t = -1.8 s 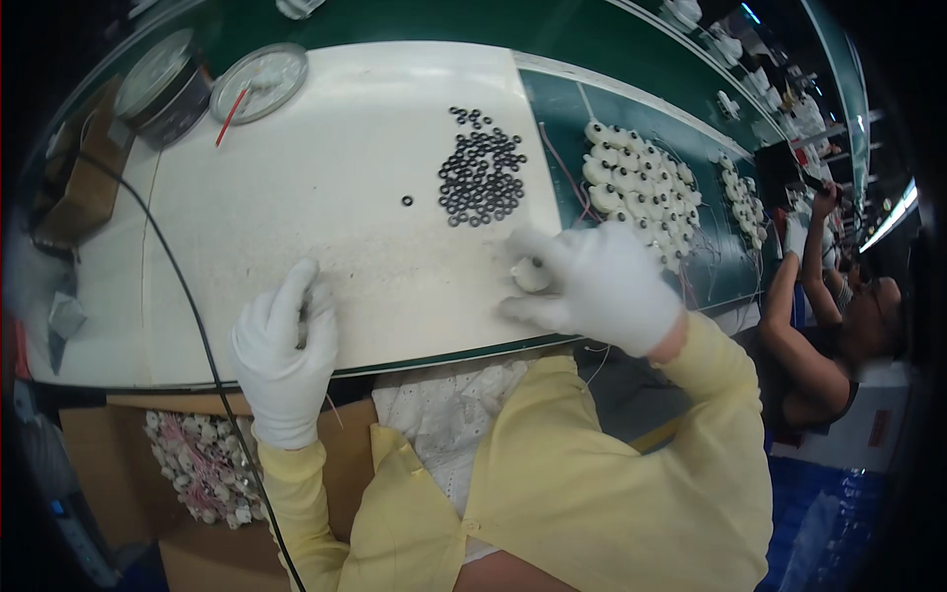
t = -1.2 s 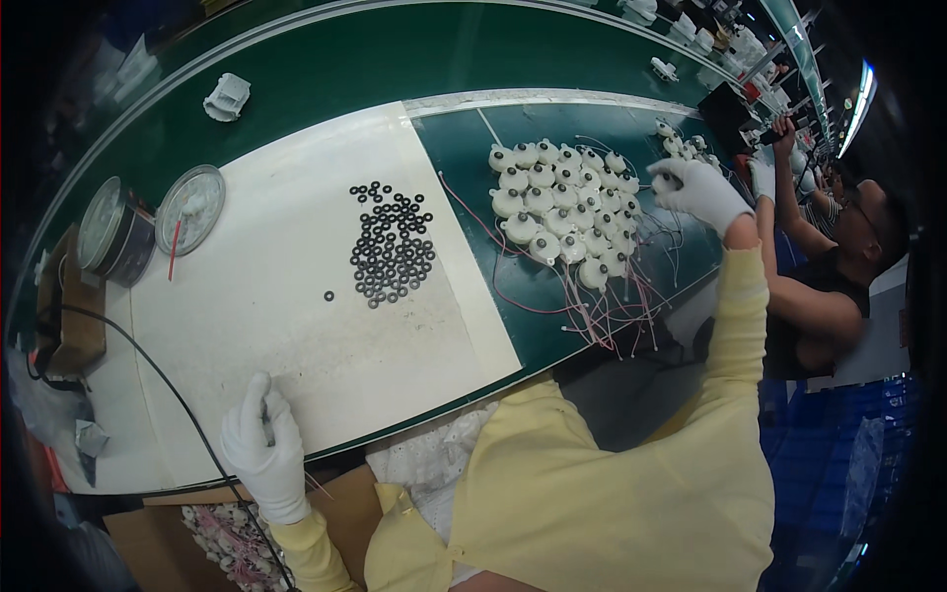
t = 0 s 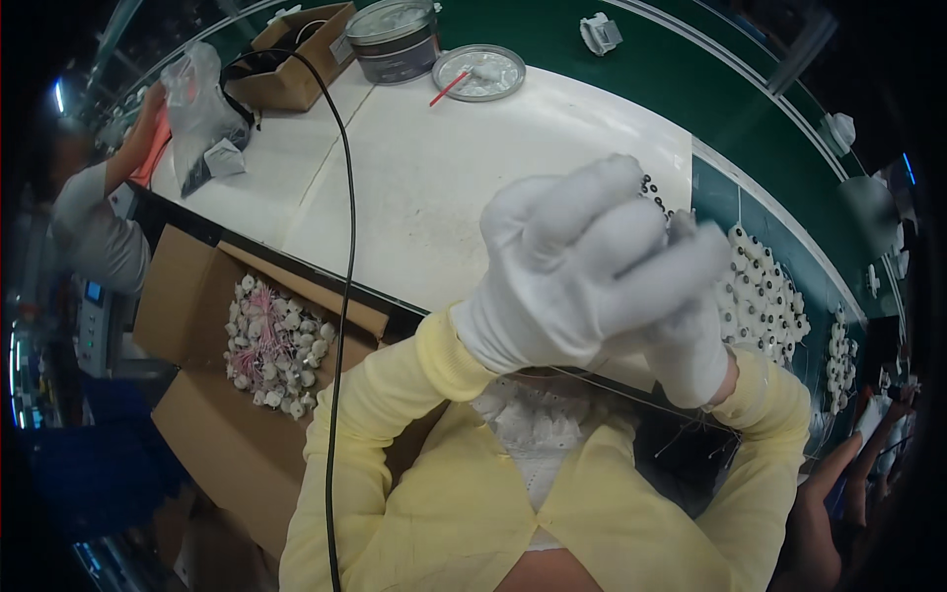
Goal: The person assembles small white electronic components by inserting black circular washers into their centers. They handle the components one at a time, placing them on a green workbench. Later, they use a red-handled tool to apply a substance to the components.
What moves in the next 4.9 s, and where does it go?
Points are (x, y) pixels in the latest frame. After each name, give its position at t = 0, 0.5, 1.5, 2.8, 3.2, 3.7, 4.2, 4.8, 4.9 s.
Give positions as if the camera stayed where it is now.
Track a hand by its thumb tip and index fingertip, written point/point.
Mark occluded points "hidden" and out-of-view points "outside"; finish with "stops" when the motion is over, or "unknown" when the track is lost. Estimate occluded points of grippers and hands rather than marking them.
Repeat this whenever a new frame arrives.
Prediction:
white round wired component: hidden (662, 256) (599, 219) (833, 411) (829, 385) hidden hidden hidden hidden
black circular washer: (564, 223) (564, 223) (566, 223) (846, 398) hidden hidden hidden hidden hidden
left hand: (669, 248)/(696, 236) (454, 284)/(459, 244) (406, 284)/(411, 253) (380, 275)/(384, 253) (372, 271)/(376, 252) (423, 279)/(434, 256) unknown
right hand: (632, 232)/(572, 253) (659, 190)/(628, 241) (608, 230)/(586, 209) (858, 414)/(827, 365) (844, 379)/(825, 350) (800, 357)/(806, 346) unknown

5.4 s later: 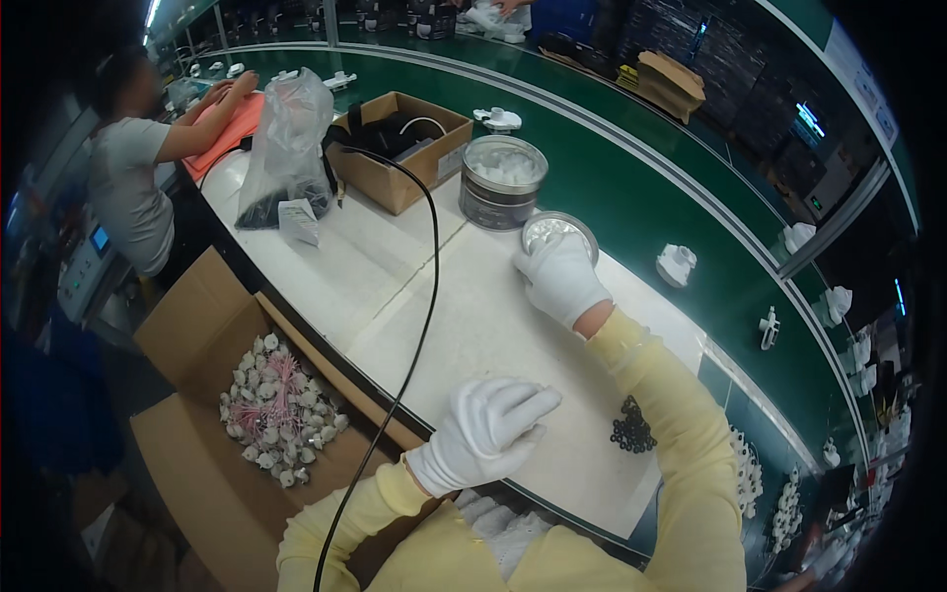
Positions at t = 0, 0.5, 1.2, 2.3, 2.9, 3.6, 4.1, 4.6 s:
red-handled applicator brush: (565, 249) (591, 245) (600, 252) (603, 251) (600, 253) (598, 254) (749, 411) (746, 438)
left hand: (532, 427)/(549, 396) (523, 432)/(538, 407) (520, 438)/(537, 410) (519, 441)/(536, 413) (520, 439)/(536, 411) (516, 436)/(533, 406) (500, 434)/(524, 411) (480, 425)/(504, 402)
right hand: (532, 278)/(525, 264) (601, 231)/(596, 229) (590, 235)/(597, 255) (603, 221)/(606, 247) (600, 248)/(599, 250) (606, 244)/(596, 252) (778, 428)/(757, 416) (765, 454)/(753, 442)

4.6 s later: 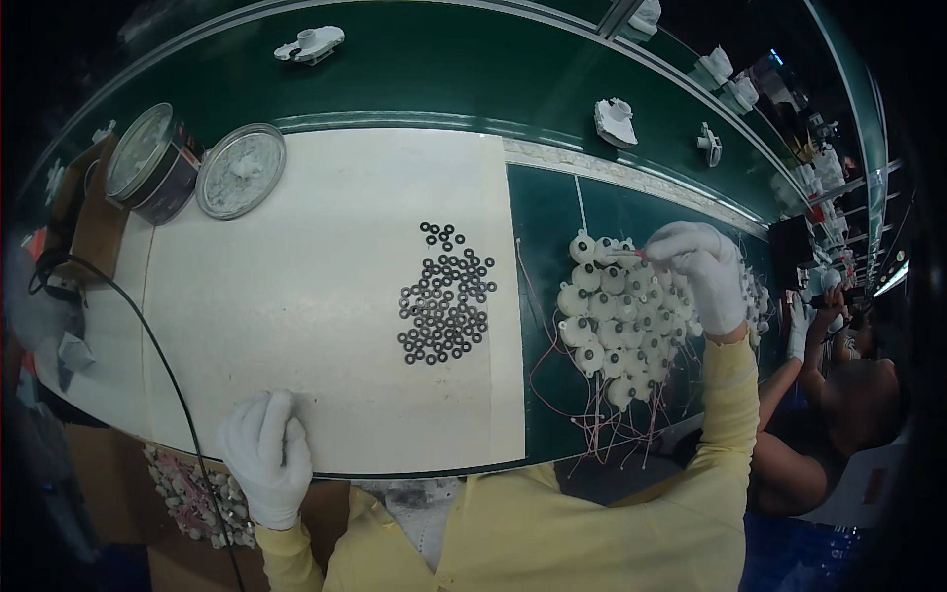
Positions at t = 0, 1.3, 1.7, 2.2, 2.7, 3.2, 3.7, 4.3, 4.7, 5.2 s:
red-handled applicator brush: (638, 253) (622, 246) (627, 247) (631, 250) (627, 250) (620, 248) (621, 250) (628, 268) stops
right hand: (680, 266)/(652, 256) (658, 256)/(634, 249) (666, 257)/(639, 250) (668, 264)/(642, 254) (667, 262)/(640, 253) (657, 266)/(631, 253) (657, 267)/(631, 254) (666, 284)/(641, 273) stops

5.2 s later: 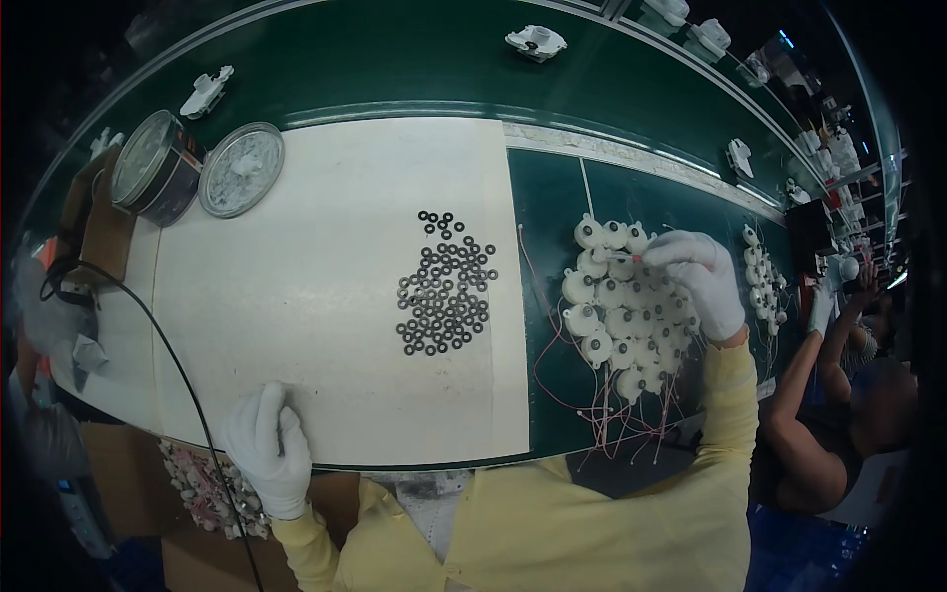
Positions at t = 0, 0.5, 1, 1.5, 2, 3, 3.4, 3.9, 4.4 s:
red-handled applicator brush: (636, 258) (653, 277) (641, 272) (641, 273) (649, 272) (641, 301) (648, 301) (645, 332) (650, 331)
right hand: (675, 274)/(648, 263) (680, 250)/(652, 261) (665, 246)/(641, 262) (665, 248)/(641, 261) (671, 248)/(647, 260) (663, 278)/(639, 290) (672, 281)/(649, 288) (670, 310)/(646, 317) (675, 311)/(653, 318)

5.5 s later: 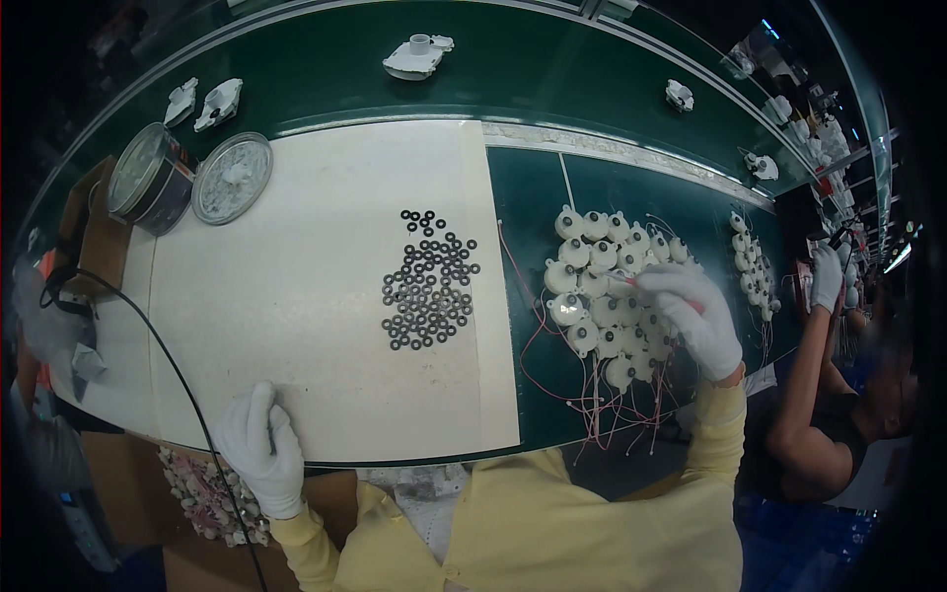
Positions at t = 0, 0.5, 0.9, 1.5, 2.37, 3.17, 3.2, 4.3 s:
red-handled applicator brush: (639, 284) (645, 285) (660, 286) (644, 264) (651, 253) (634, 231) (633, 231) (655, 235)
right hand: (660, 301)/(643, 284) (665, 308)/(648, 292) (679, 306)/(663, 289) (668, 283)/(649, 265) (676, 278)/(657, 256) (664, 264)/(635, 245) (665, 264)/(634, 246) (680, 265)/(661, 248)

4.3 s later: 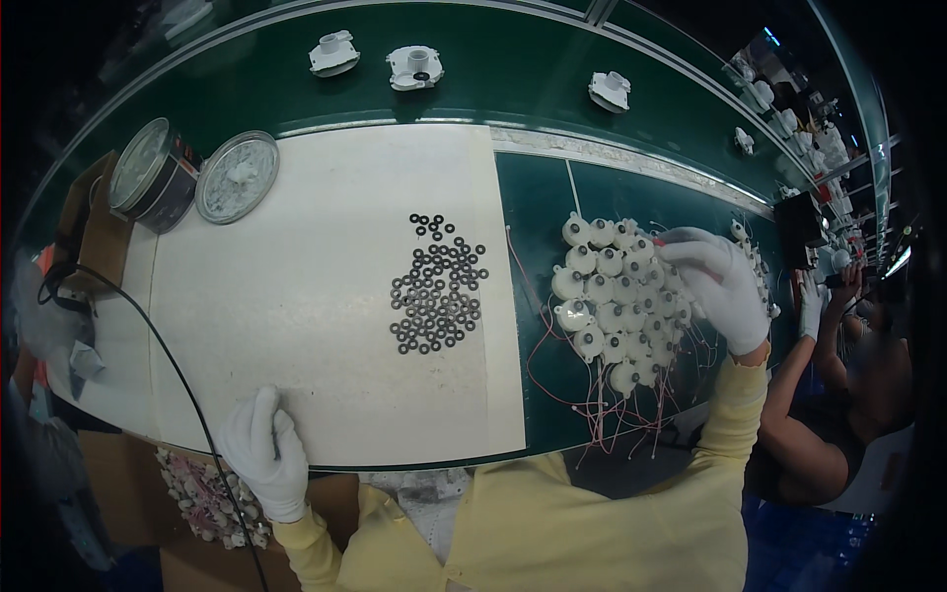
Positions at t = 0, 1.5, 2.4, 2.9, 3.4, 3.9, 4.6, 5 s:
red-handled applicator brush: (660, 243) (657, 244) (658, 252) (660, 255) (675, 261) (672, 265) (667, 279) (661, 283)
right hand: (684, 272)/(665, 256) (683, 268)/(665, 251) (687, 277)/(669, 259) (687, 280)/(669, 263) (697, 286)/(681, 263) (692, 286)/(677, 266) (690, 304)/(674, 280) (685, 309)/(669, 286)

